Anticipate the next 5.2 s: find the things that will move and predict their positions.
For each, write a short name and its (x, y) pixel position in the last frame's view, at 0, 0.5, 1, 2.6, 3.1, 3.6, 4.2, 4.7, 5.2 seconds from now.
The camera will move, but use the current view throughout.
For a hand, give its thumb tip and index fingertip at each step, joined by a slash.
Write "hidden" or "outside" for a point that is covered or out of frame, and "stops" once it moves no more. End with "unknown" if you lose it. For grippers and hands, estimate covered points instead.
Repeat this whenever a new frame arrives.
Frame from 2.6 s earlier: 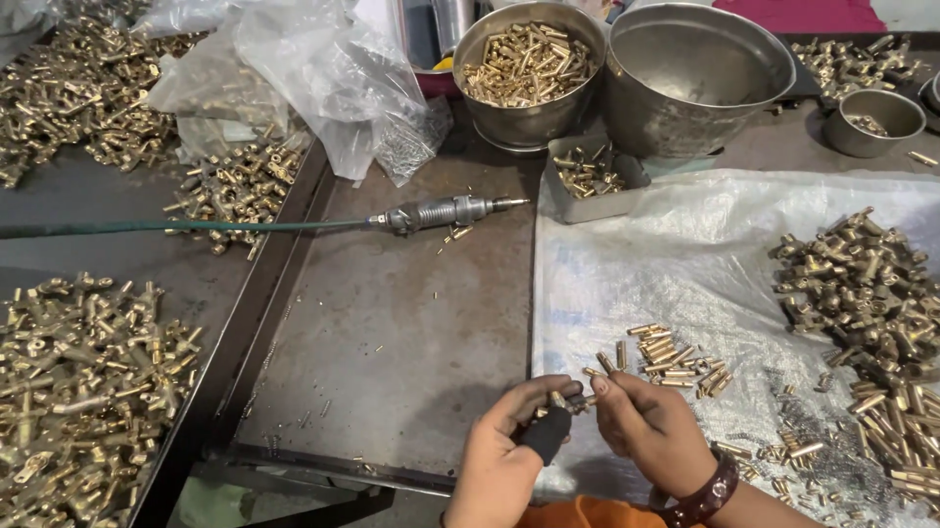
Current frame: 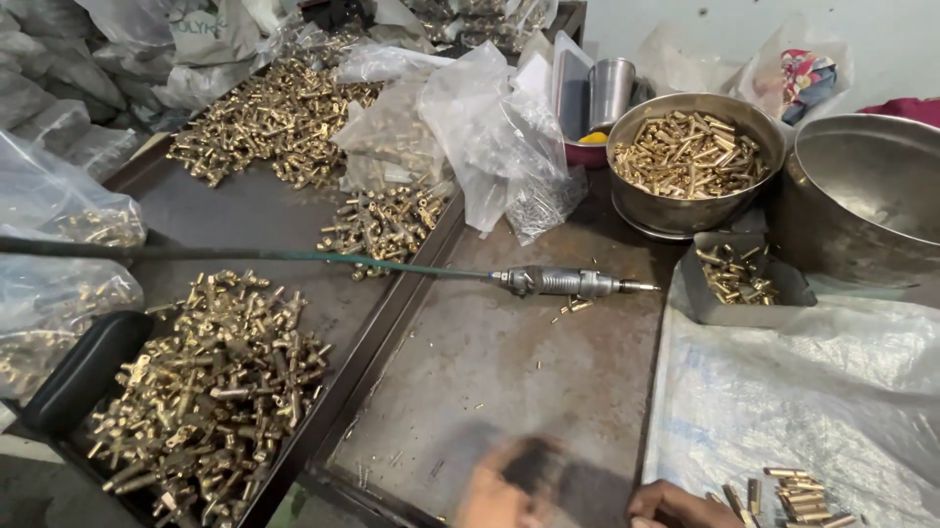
small brass valve fittings: hidden hidden hidden hidden hidden (472, 418) outside stops
left hand: (537, 479)/(550, 446) (682, 523)/(681, 486) outside/(662, 505) (307, 215)/(304, 194) (307, 253)/(300, 253) (437, 431)/(463, 427) outside/(666, 523) (658, 527)/(664, 521) outside/(691, 519)

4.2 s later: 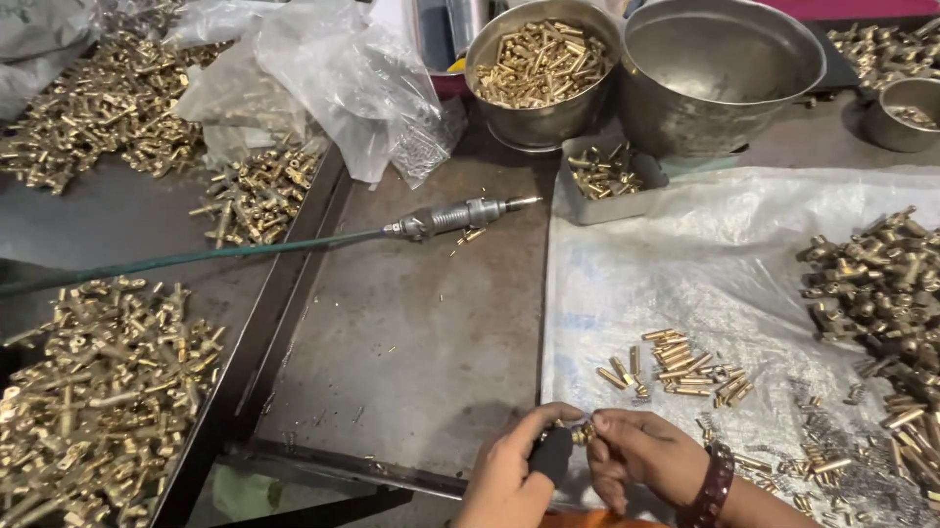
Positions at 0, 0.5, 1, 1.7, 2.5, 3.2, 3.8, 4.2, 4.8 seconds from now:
small brass valve fittings: (579, 431) (585, 422) (576, 426) (573, 421) (567, 422) (245, 333) hidden hidden hidden
left hand: (551, 451)/(571, 414) (561, 420)/(569, 413) (563, 442)/(580, 404) (537, 458)/(573, 388) (548, 443)/(568, 405) (252, 377)/(238, 336) (146, 252)/(200, 218) (307, 335)/(308, 308) (680, 343)/(728, 303)
right hand: (604, 415)/(607, 455) (608, 418)/(605, 453) (611, 414)/(610, 451) (606, 428)/(607, 460) (600, 431)/(601, 438) (604, 402)/(597, 421) (601, 391)/(608, 418) (611, 410)/(612, 424) (930, 356)/outside

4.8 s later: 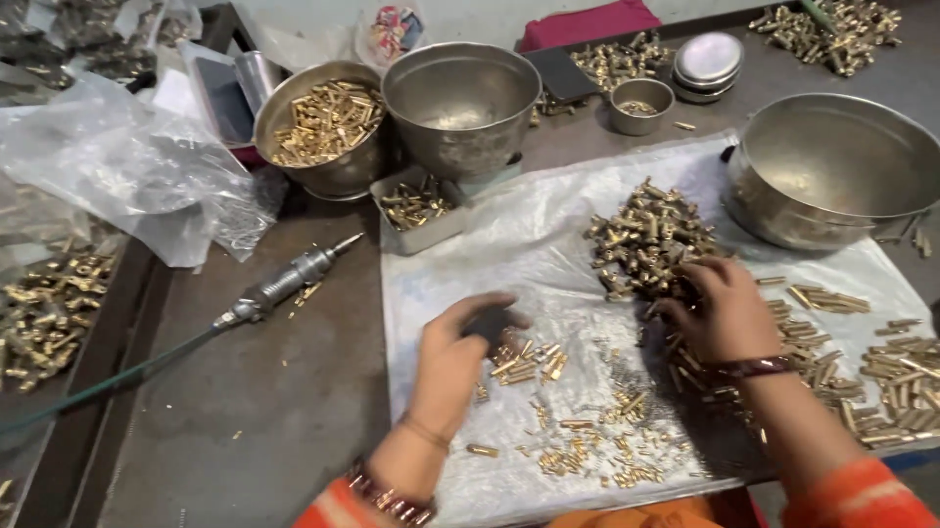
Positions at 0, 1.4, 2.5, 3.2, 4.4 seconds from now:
handful of brass valve fittings: hidden (555, 367) (516, 335) (557, 373) (529, 374)
left hand: (484, 344)/(512, 299) (555, 389)/(570, 365) (527, 352)/(537, 327) (553, 402)/(563, 366) (528, 341)/(549, 366)
right hand: (677, 298)/(689, 269) (600, 338)/(599, 321) (575, 361)/(561, 340) (597, 358)/(584, 349) (566, 397)/(556, 369)

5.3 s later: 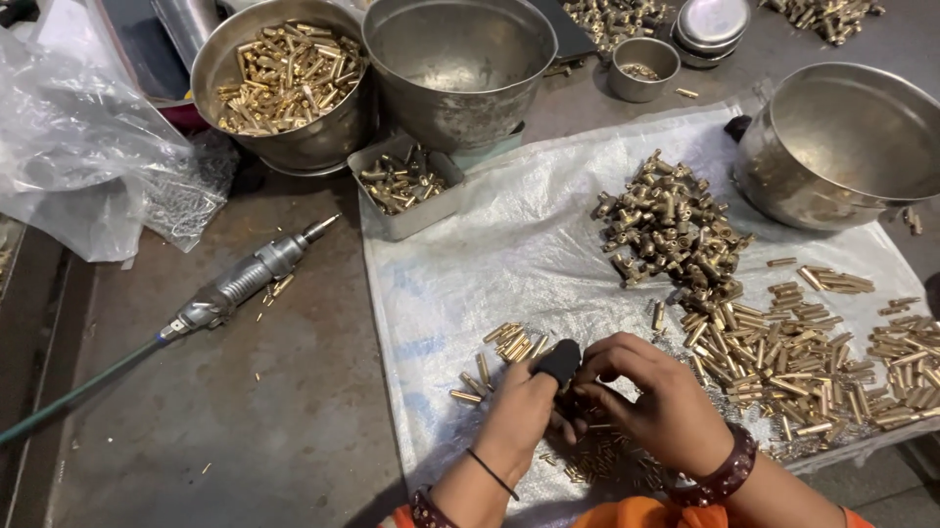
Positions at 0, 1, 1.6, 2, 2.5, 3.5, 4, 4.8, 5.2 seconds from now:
handful of brass valve fittings: (570, 396) (554, 373) (527, 330) (531, 337) (579, 372) (575, 368) (588, 387) (561, 385) (540, 373)
left hand: (558, 370)/(580, 374) (555, 352)/(565, 337) (533, 337)/(543, 325) (545, 350)/(553, 323) (582, 397)/(590, 368) (582, 392)/(584, 359) (593, 412)/(606, 385) (570, 348)/(585, 376) (539, 336)/(559, 358)
right hand: (588, 392)/(589, 373) (616, 373)/(611, 355) (591, 440)/(571, 414) (597, 435)/(573, 415) (630, 368)/(620, 353) (666, 314)/(670, 303) (611, 371)/(600, 366) (638, 354)/(630, 342) (596, 426)/(583, 406)

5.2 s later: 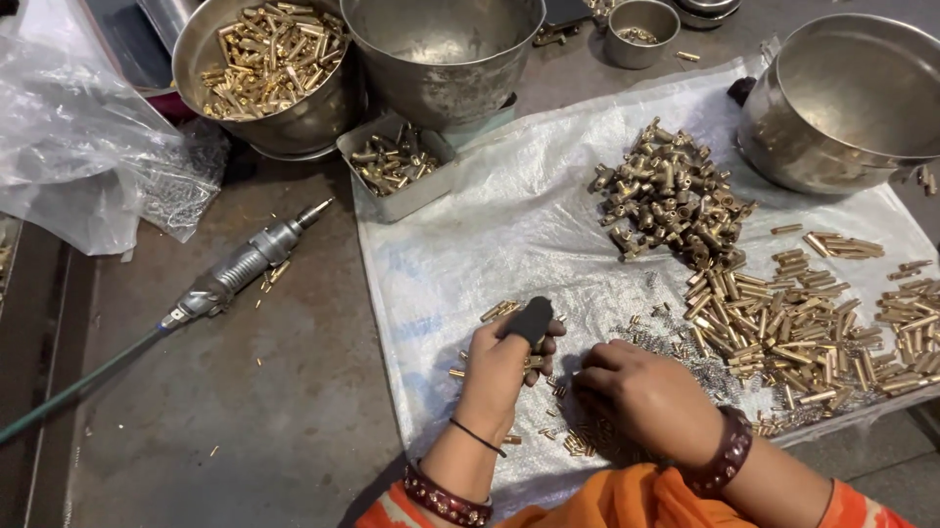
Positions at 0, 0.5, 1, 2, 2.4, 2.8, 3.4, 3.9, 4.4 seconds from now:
handful of brass valve fittings: (535, 352) (535, 361) (554, 379) (543, 333) (517, 319) (547, 334) (564, 341) (537, 328) (562, 367)
left hand: (533, 315)/(554, 336) (524, 317)/(551, 347) (545, 342)/(562, 358) (568, 342)/(568, 330) (541, 319)/(539, 305) (563, 347)/(563, 325) (575, 361)/(568, 331) (554, 342)/(561, 321) (585, 375)/(579, 344)
right hand: (593, 402)/(580, 383) (596, 363)/(591, 340) (573, 372)/(574, 351) (604, 355)/(599, 334) (575, 390)/(553, 362) (593, 362)/(584, 328) (625, 331)/(616, 309) (610, 357)/(598, 328) (590, 363)/(587, 340)

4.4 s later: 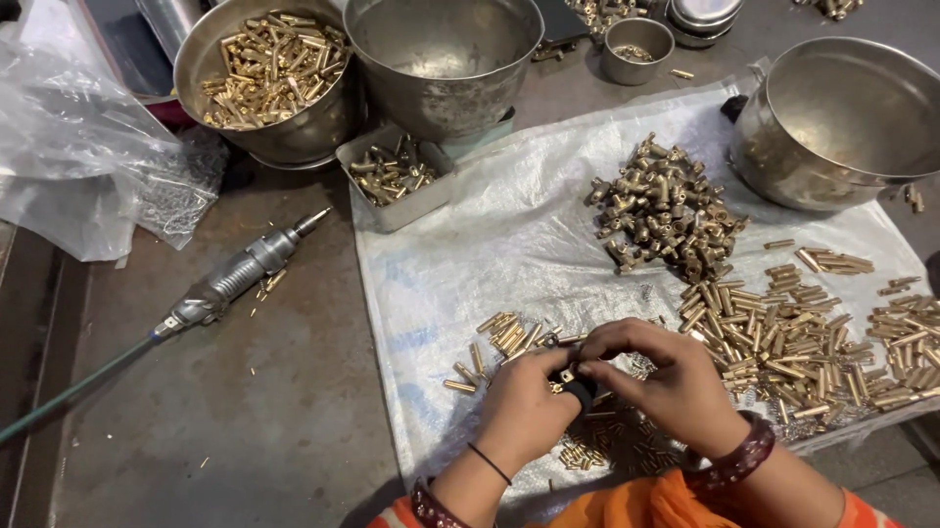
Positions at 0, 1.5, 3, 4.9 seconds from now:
handful of brass valve fittings: (562, 378) (569, 373) (547, 385) (355, 322)
left hand: (586, 387)/(580, 355) (585, 386)/(588, 358) (542, 348)/(565, 354) (360, 316)/(353, 297)
right hand: (590, 375)/(588, 352) (604, 359)/(595, 338) (592, 365)/(582, 344) (899, 517)/(882, 497)

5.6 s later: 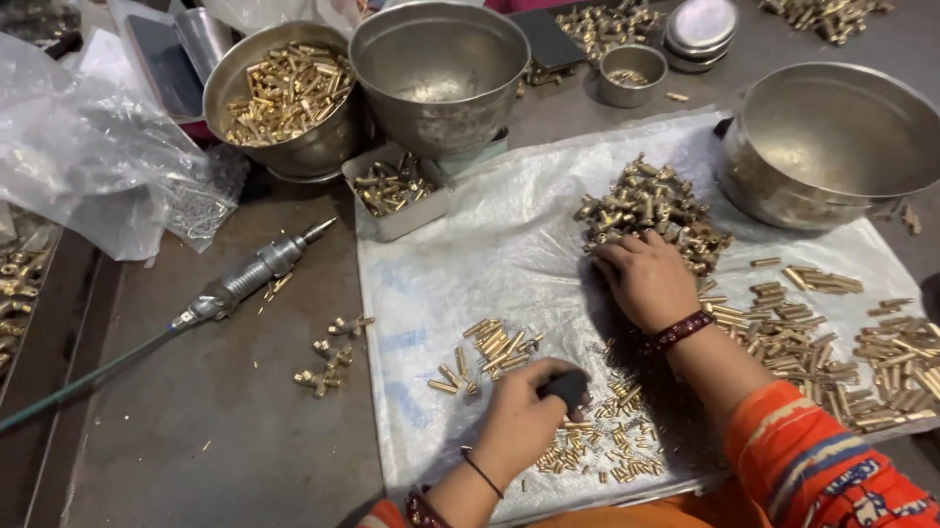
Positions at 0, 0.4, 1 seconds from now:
brass valve fitting: hidden (523, 358) (556, 368)
left hand: (574, 388)/(585, 375) (532, 381)/(531, 337) (542, 399)/(551, 361)
right hand: (604, 265)/(600, 252) (573, 331)/(570, 313) (585, 369)/(579, 347)

